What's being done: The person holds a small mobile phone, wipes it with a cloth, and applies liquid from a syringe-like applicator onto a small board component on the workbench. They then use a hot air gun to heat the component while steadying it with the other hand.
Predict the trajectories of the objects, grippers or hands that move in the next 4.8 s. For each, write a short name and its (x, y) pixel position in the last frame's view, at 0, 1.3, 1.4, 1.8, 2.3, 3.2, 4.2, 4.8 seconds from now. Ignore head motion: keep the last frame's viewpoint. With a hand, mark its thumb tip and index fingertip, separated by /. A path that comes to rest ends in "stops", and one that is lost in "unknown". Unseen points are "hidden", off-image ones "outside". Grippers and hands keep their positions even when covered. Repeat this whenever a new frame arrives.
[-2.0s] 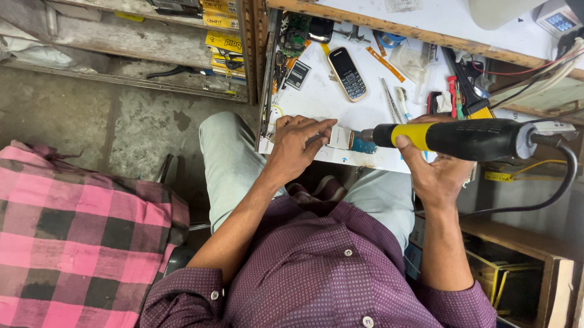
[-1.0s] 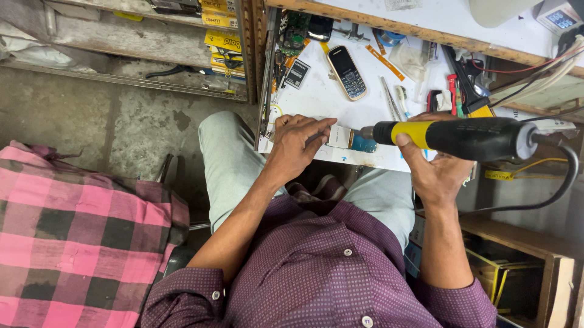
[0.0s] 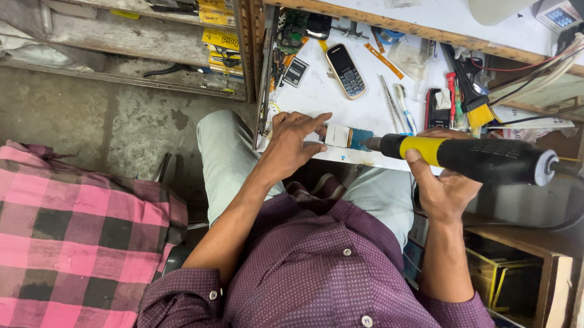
black and yellow hot air gun: (464, 156) (461, 162) (461, 161) (458, 162) (452, 158) (456, 156) (452, 155) (451, 154)
right hand: (411, 152)/(433, 139) (409, 157)/(430, 145) (408, 158)/(430, 145) (405, 160)/(428, 146) (400, 156)/(422, 139) (403, 154)/(426, 141) (401, 154)/(422, 140) (399, 151)/(421, 138)

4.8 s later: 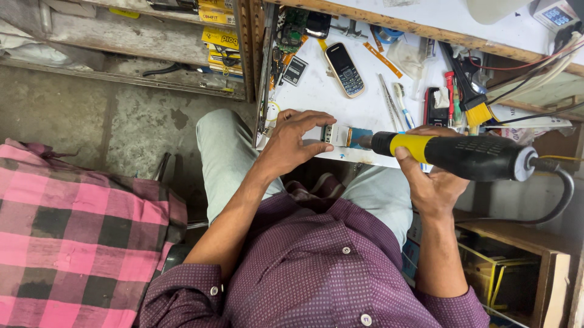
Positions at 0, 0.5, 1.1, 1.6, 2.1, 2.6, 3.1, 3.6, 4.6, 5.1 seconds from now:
black and yellow hot air gun: (450, 153) (452, 150) (454, 149) (444, 160) (437, 167) (436, 165) (435, 165) (436, 164) (442, 165) (442, 164)
right hand: (398, 150)/(420, 137) (400, 147)/(423, 135) (404, 143)/(427, 133) (396, 150)/(421, 136) (389, 157)/(418, 142) (388, 155)/(415, 140) (388, 154)/(414, 140) (388, 154)/(414, 139) (392, 157)/(416, 142) (393, 157)/(416, 144)

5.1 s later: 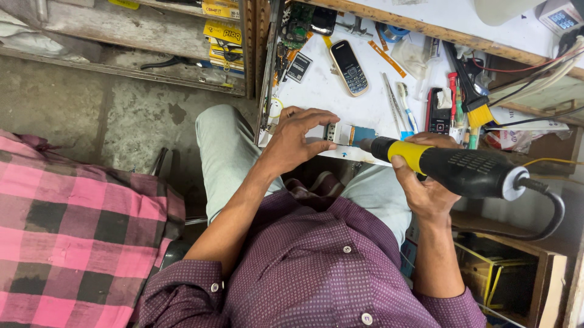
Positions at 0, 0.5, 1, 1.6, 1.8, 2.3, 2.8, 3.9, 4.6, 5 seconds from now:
black and yellow hot air gun: (443, 165) (443, 163) (445, 160) stops
right hand: (395, 157)/(419, 144) (394, 156)/(419, 142) (396, 153)/(423, 140) (397, 148)/(421, 137) (398, 147)/(423, 135) (396, 146)/(422, 132) (396, 146)/(421, 134) (396, 145)/(420, 134) (398, 152)/(420, 139) (398, 152)/(420, 139)

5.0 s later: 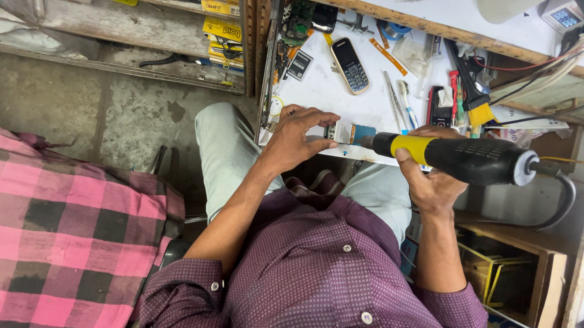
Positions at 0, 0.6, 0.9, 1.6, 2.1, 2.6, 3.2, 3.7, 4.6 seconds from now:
black and yellow hot air gun: (449, 155) (451, 155) (447, 154) (426, 153) (420, 151) stops
left hand: (336, 149)/(337, 120) (336, 148)/(337, 119) (334, 146)/(336, 118) (325, 147)/(329, 116) (322, 145)/(326, 115) (320, 143)/(323, 114) (322, 144)/(324, 116) stops
right hand: (400, 150)/(422, 137) (402, 150)/(423, 138) (399, 150)/(421, 136) (385, 153)/(400, 142) stops

